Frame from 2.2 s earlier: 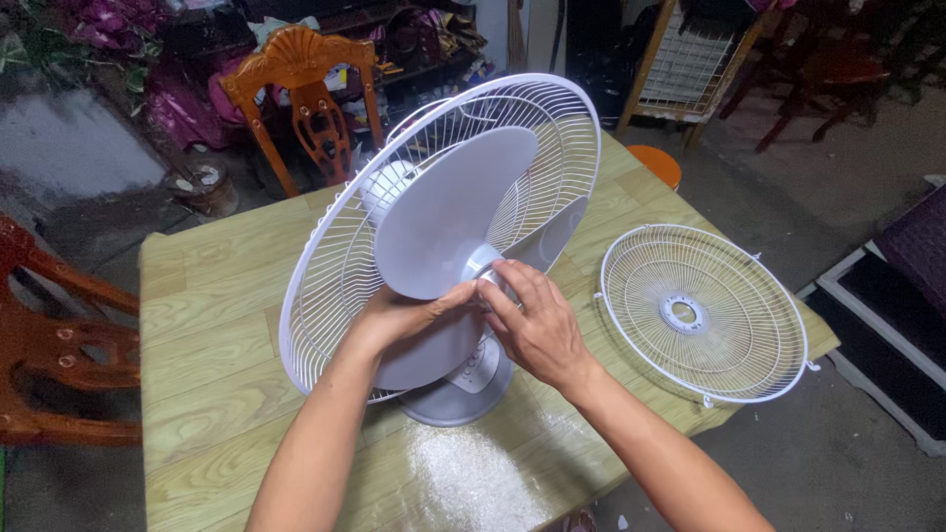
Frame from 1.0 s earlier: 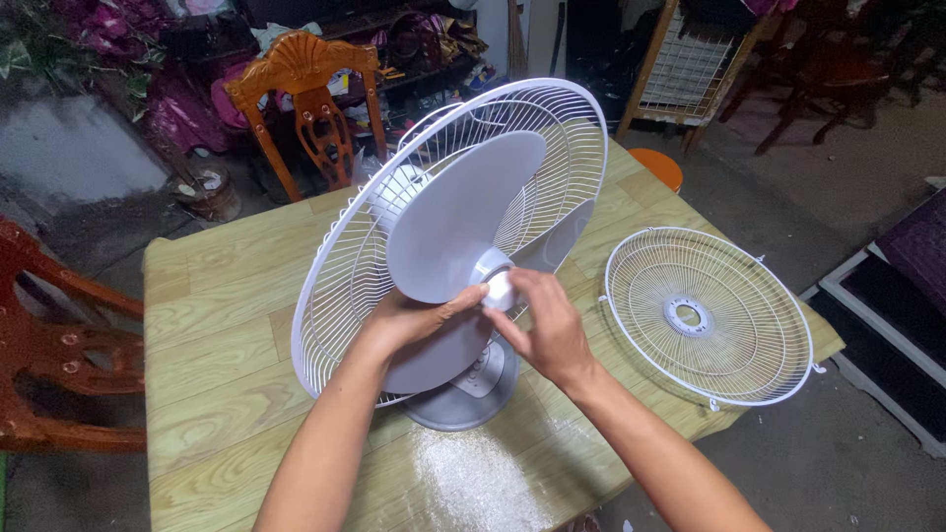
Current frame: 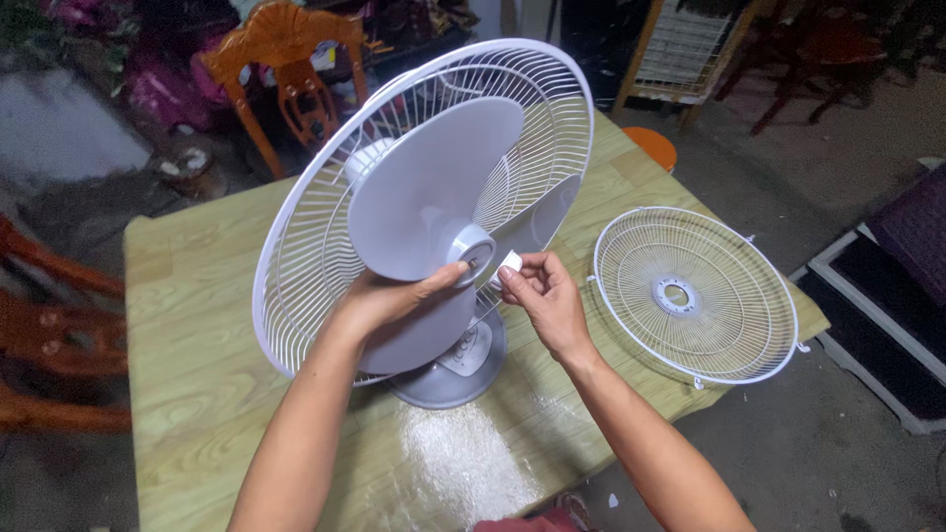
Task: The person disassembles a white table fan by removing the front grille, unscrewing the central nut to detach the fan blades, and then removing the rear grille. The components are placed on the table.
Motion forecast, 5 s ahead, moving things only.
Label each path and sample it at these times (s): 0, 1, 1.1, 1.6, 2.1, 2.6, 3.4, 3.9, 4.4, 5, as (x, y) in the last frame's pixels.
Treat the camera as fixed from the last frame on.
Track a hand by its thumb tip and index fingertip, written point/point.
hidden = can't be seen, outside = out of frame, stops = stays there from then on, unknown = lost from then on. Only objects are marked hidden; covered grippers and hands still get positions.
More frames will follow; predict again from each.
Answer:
small white blade cap nut: (507, 267) (568, 263) (595, 260) (676, 297) (697, 301) (714, 295) (692, 323) (676, 343) stops
white front wire grille: (692, 296) (692, 296) (692, 296) (692, 296) (698, 266) (650, 225) (649, 233) stops
left hand: (464, 275)/(441, 266) (562, 293)/(549, 279) (581, 285)/(569, 276) (663, 313)/(650, 306) (667, 344)/(651, 329) (633, 302)/(629, 303) (628, 319)/(640, 295) (540, 309)/(546, 279) (457, 289)/(422, 281) (482, 276)/(441, 258)
right hand: (509, 271)/(511, 262) (567, 279)/(569, 256) (591, 279)/(596, 261) (670, 311)/(676, 300) (692, 314)/(699, 307) (708, 310)/(721, 300) (659, 312)/(667, 317) (550, 271)/(553, 263) (478, 271)/(503, 244) (494, 265)/(505, 210)

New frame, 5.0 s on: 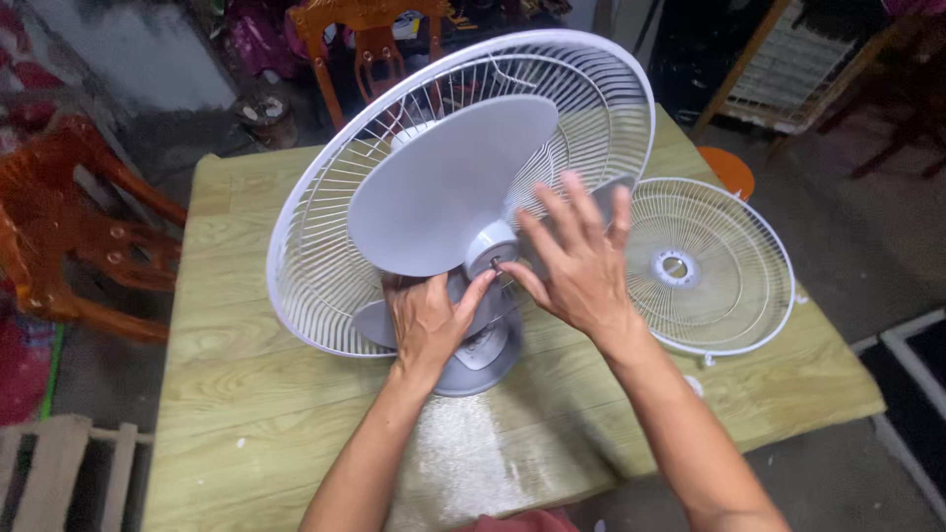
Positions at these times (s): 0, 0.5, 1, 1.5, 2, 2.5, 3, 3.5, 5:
white table fan with rear grille: (461, 207) (461, 204) (463, 206) (467, 205) (463, 202) (466, 199) (459, 198) (447, 210) (431, 213)
left hand: (490, 277)/(454, 250) (489, 268)/(455, 253) (490, 272)/(458, 259) (491, 273)/(457, 255) (490, 281)/(453, 254) (473, 312)/(459, 269) (439, 261)/(441, 244) (370, 248)/(393, 224) (318, 123)/(354, 75)
right hand: (504, 268)/(524, 214) (504, 266)/(519, 230) (503, 268)/(522, 234) (507, 271)/(527, 240) (507, 285)/(530, 236) (494, 279)/(514, 235) (442, 285)/(515, 218) (447, 284)/(502, 237) (451, 282)/(499, 237)

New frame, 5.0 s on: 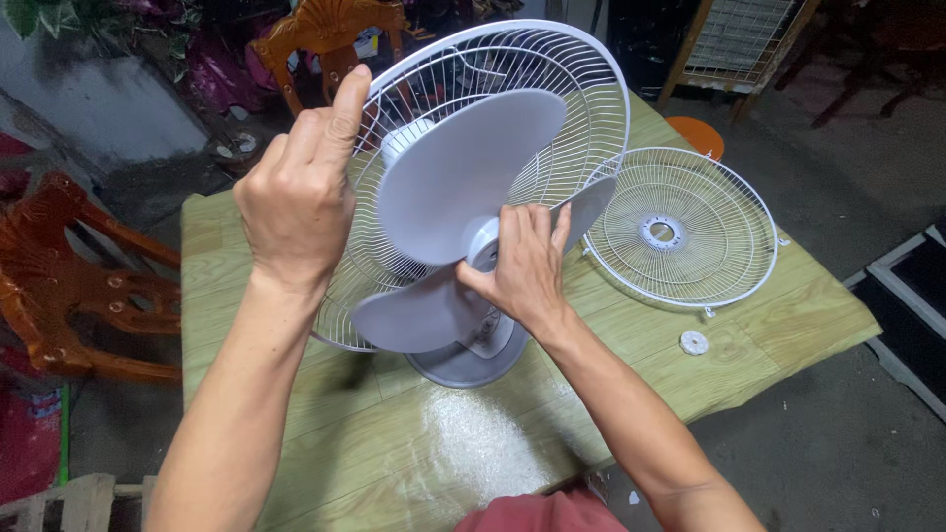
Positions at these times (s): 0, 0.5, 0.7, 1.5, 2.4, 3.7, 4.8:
grey three-blade fan propeller: (485, 241) (491, 234) (488, 243) (498, 240) (509, 249) (712, 222) (655, 150)
white table fan with rear grille: (436, 199) (430, 200) (436, 201) (434, 207) (431, 204) (405, 250) (405, 250)
left hand: (325, 124)/(357, 72) (328, 131)/(364, 71) (330, 130)/(363, 70) (324, 144)/(367, 84) (324, 137)/(367, 79) (632, 243)/(624, 239) (585, 221)/(590, 218)
right hand: (461, 267)/(501, 217) (466, 259)/(502, 214) (467, 267)/(502, 212) (474, 267)/(508, 223) (488, 277)/(523, 238) (686, 229)/(718, 211) (689, 208)/(684, 197)

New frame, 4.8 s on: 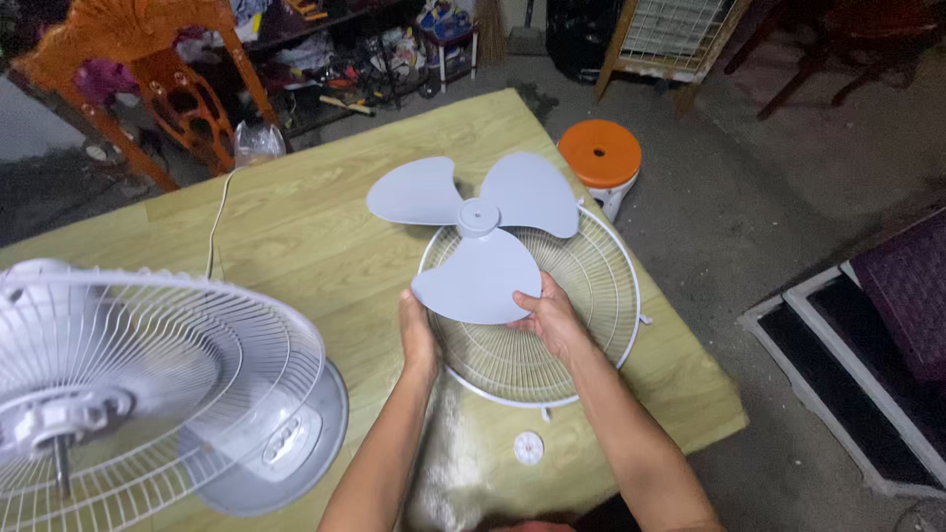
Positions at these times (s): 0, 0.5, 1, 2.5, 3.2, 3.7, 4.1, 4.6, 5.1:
grey three-blade fan propeller: (477, 217) (475, 185) (476, 149) (468, 160) (441, 165) stops
white grille lock nut: (56, 426) (56, 426) (56, 426) (56, 426) (56, 426) (56, 426) (56, 426) (57, 398) (74, 401)
left hand: (410, 296)/(425, 287) (435, 325)/(408, 297) (448, 229)/(436, 213) (435, 213)/(429, 209) (410, 310)/(405, 274) (281, 464)/(266, 408) outside/(60, 502) outside outside
right hand: (515, 293)/(517, 274) (515, 235)/(516, 226) (505, 200)/(506, 189) (504, 208)/(511, 194) (440, 268)/(436, 252) (318, 352)/(311, 334) (179, 417)/(173, 399) (45, 441)/(63, 391) (25, 427)/(71, 383)

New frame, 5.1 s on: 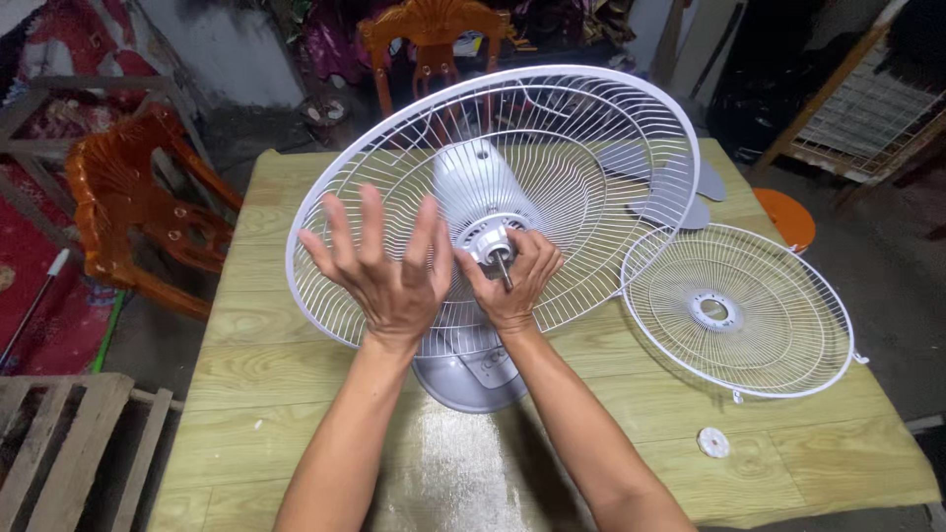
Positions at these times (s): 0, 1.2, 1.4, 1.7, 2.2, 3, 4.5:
white grille lock nut: (494, 245) (491, 249) (489, 248) (490, 249) (490, 249) (480, 250) (473, 237)
left hand: (440, 220)/(429, 197) (377, 128)/(397, 101) (379, 129)/(398, 102) (377, 124)/(396, 100) (377, 126)/(395, 100) (381, 126)/(399, 99) (299, 190)/(287, 185)
right hand: (455, 253)/(511, 230) (463, 253)/(505, 238) (464, 253)/(505, 238) (463, 254)/(504, 237) (464, 256)/(501, 240) (463, 263)/(486, 240) (462, 236)/(473, 228)

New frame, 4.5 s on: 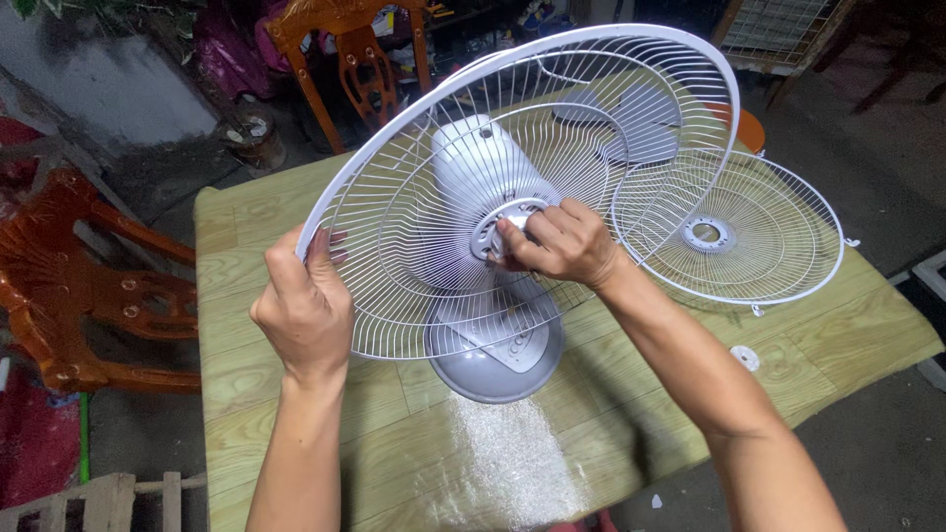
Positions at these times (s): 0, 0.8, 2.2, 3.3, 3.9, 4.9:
left hand: (322, 231)/(309, 228) (315, 229)/(302, 227) (319, 215)/(303, 215) (314, 216)/(301, 219) stops
right hand: (496, 232)/(507, 221) (488, 251)/(537, 221) (500, 269)/(494, 239) (492, 235)/(533, 231) (492, 239)/(534, 230) (481, 245)/(524, 229)

